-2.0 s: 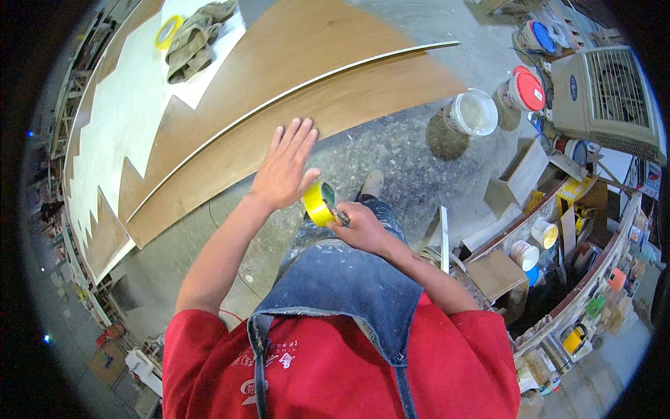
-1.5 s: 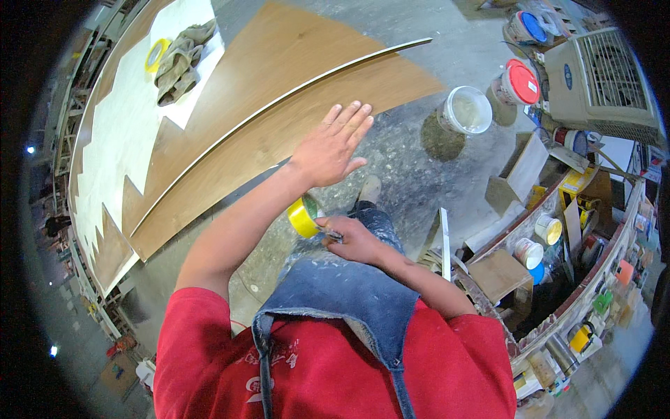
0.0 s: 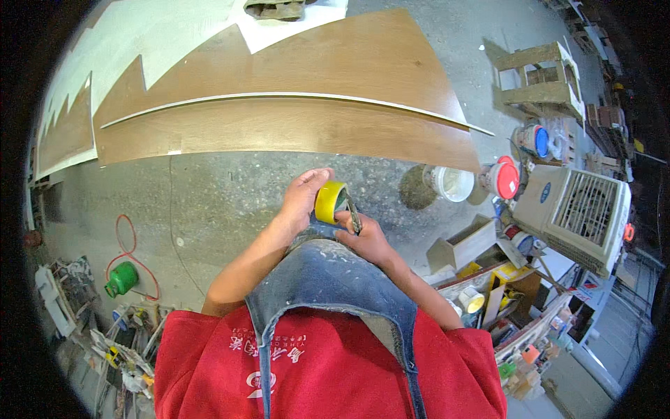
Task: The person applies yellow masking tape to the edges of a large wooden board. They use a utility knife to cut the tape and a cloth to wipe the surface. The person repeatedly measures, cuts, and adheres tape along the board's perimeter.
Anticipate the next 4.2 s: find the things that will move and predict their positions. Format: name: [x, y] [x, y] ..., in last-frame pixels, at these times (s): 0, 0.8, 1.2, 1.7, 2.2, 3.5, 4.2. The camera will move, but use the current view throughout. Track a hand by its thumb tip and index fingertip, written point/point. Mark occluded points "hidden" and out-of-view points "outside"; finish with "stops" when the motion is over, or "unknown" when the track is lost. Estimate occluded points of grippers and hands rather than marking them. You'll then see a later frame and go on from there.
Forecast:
yellow tape roll: [331, 202] [329, 197] [330, 197] [330, 197] [333, 212] [452, 194] [449, 190]
metal utility knife: [353, 214] [361, 170] [361, 170] [354, 169] [404, 187] [457, 206] [456, 201]
left hand: [325, 174]/[331, 173] [326, 174]/[331, 179] [327, 173]/[333, 178] [328, 173]/[333, 179] [335, 193]/[337, 192] [454, 165]/[449, 165] [456, 163]/[457, 156]
right hand: [340, 232]/[341, 219] [368, 179]/[379, 175] [368, 179]/[379, 174] [363, 179]/[375, 175] [401, 198]/[414, 198] [451, 205]/[454, 209] [449, 198]/[451, 202]

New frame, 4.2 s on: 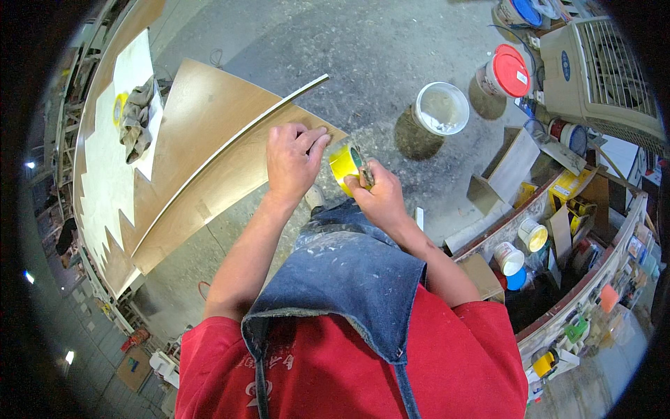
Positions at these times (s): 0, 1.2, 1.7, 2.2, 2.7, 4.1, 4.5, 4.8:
yellow tape roll: [347, 168] [346, 164] [346, 166] [349, 167] [351, 181] [351, 193] [257, 228] [193, 277]
metal utility knife: [365, 174] [367, 164] [375, 155] [403, 146] [368, 153] [410, 145] [280, 207] [210, 242]
left hand: [324, 139]/[321, 130] [333, 177]/[314, 130] [343, 189]/[328, 160] [356, 162]/[343, 148] [352, 156]/[356, 153] [354, 175]/[359, 173] [276, 225]/[271, 217] [206, 258]/[203, 249]
right hand: [349, 179]/[363, 177] [351, 176]/[362, 171] [357, 174]/[364, 168] [390, 157]/[410, 159] [394, 153]/[397, 142] [424, 148]/[431, 138] [293, 237]/[304, 217] [235, 245]/[240, 235]

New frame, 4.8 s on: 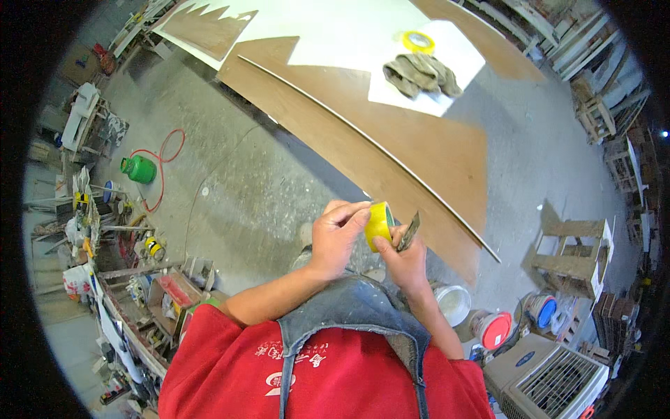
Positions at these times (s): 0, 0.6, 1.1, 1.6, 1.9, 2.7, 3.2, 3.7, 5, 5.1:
yellow tape roll: [379, 226] [304, 99] [335, 89] stops
metal utility knife: [408, 233] [356, 95] [368, 77] [358, 79] stops
long thin wood-grain strip: [379, 147] [379, 147] [379, 147] [356, 140] [355, 137] [293, 176] [305, 201] [297, 207] [329, 190] [334, 184]
left hand: [369, 219]/[368, 208] [275, 139]/[277, 130] [234, 93]/[237, 83] [253, 72]/[259, 71] [238, 67]/[241, 64] [195, 97]/[198, 93] [198, 88]/[202, 87] [205, 90]/[208, 92] [225, 111]/[229, 111] [225, 104]/[229, 105]
right hand: [377, 239]/[395, 245] [336, 115]/[345, 118] [365, 88]/[368, 97] [374, 128]/[374, 131] [370, 137]/[366, 137] [388, 223]/[389, 212] [357, 248]/[355, 238] [349, 250]/[347, 252] [437, 255]/[437, 246] [438, 253]/[438, 243]

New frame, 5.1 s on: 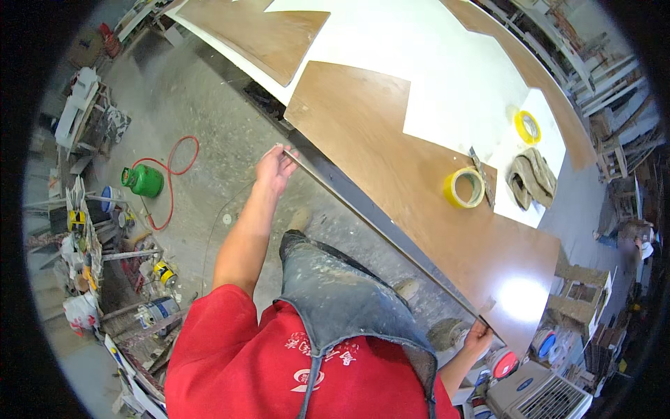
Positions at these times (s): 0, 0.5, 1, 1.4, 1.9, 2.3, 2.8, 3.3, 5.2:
long thin wood-grain strip: [393, 243] [395, 227] [398, 222] [398, 219] [401, 221] [403, 222] [400, 223] [401, 224] [387, 210]
left hand: [279, 145]/[283, 144] [294, 133]/[288, 125] [300, 135]/[291, 122] [297, 136]/[290, 121] [282, 128]/[289, 120] [299, 123]/[292, 118] stops
right hand: [491, 325]/[491, 316] [497, 327]/[498, 319] [503, 332]/[502, 323] [506, 334]/[504, 325] stops

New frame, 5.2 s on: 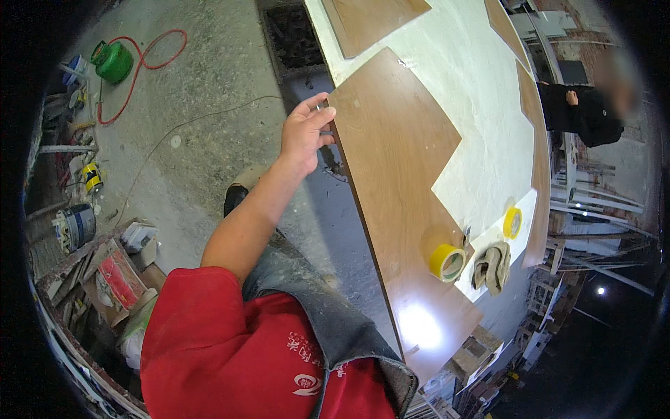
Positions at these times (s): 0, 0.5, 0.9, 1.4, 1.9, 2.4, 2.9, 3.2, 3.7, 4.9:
long thin wood-grain strip: [371, 243] [370, 242] [370, 240] [371, 239] [354, 246] [359, 266] [361, 272] [363, 272] [380, 305] [397, 335]
left hand: [333, 110]/[326, 98] [333, 107]/[339, 103] [328, 102]/[340, 106] [327, 114]/[344, 117] [332, 178]/[341, 185] [373, 268]/[388, 259] [370, 267]/[388, 261] [366, 261]/[389, 258] [360, 250]/[397, 254] [395, 339]/[415, 343]

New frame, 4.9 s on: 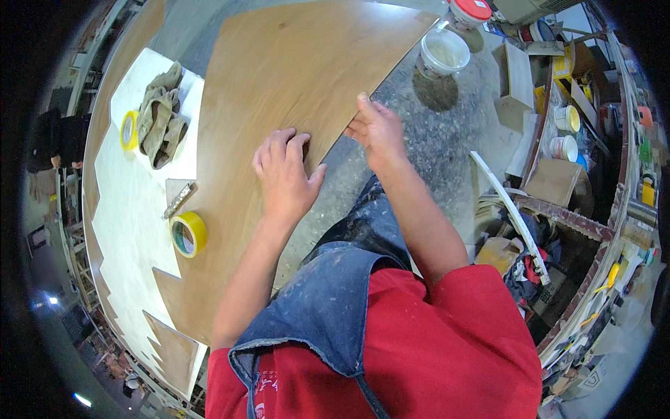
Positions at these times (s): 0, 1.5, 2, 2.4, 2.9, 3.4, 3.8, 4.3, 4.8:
yellow tape roll: [188, 234] [188, 234] [188, 234] [188, 234] [188, 234] [188, 234] [188, 234] [189, 233] [198, 312]
long thin wood-grain strip: [309, 178] [270, 220] [274, 222] [273, 225] [300, 222] [302, 248] [319, 226] [308, 218] [308, 218]
left hand: [322, 165]/[306, 137] [419, 35]/[409, 29] [422, 37]/[410, 31] [419, 44]/[409, 32] [424, 46]/[413, 36] [431, 44]/[424, 33] [345, 98]/[315, 73] [220, 241]/[205, 234] [223, 323]/[215, 315]
right hand: [363, 94]/[351, 105] [382, 66]/[369, 66] [379, 72]/[366, 72] [376, 78]/[365, 77] [382, 85]/[371, 84] [407, 103]/[401, 99] [417, 64]/[404, 73] [421, 81]/[412, 82] [220, 316]/[211, 295]

